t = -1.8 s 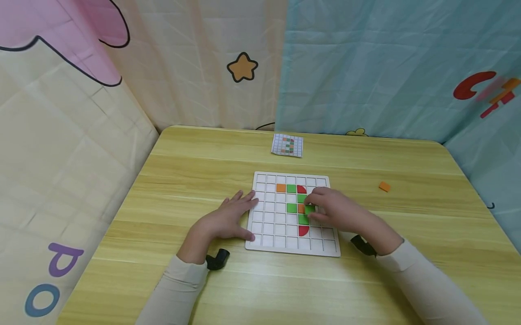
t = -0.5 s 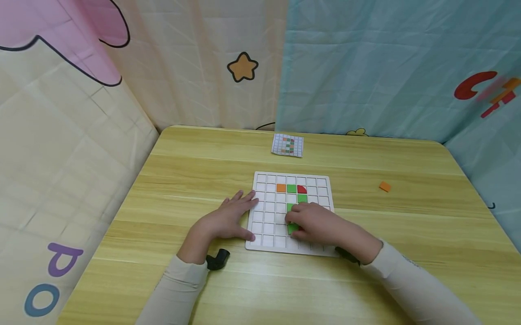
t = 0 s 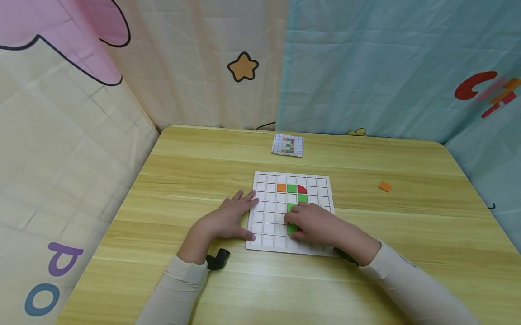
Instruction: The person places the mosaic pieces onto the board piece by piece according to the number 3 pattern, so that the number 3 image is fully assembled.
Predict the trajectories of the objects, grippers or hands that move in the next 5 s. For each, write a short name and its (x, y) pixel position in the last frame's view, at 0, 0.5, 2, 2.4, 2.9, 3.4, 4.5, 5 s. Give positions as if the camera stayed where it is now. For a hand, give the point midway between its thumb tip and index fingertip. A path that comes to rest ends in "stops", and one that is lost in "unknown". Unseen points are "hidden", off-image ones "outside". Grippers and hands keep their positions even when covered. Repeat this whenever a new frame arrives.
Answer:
right hand: (288, 234) (286, 233) (308, 216) (332, 202) (357, 192) (373, 190) (383, 187) (383, 186)

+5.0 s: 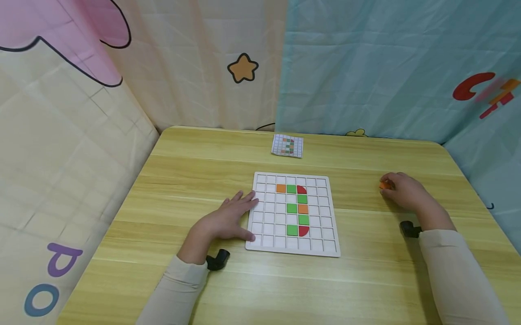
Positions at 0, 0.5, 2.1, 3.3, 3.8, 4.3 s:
orange square mosaic tile: (383, 185) (383, 186) (377, 187) (360, 187) (353, 190) (347, 191)
right hand: (383, 187) (382, 187) (376, 188) (357, 190) (350, 192) (343, 195)

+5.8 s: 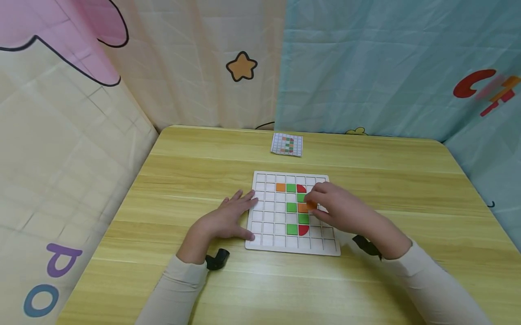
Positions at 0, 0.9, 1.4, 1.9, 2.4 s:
orange square mosaic tile: (311, 206) (292, 217) (285, 224) (281, 228) hidden
right hand: (306, 212) (286, 222) (281, 227) (275, 231) unknown

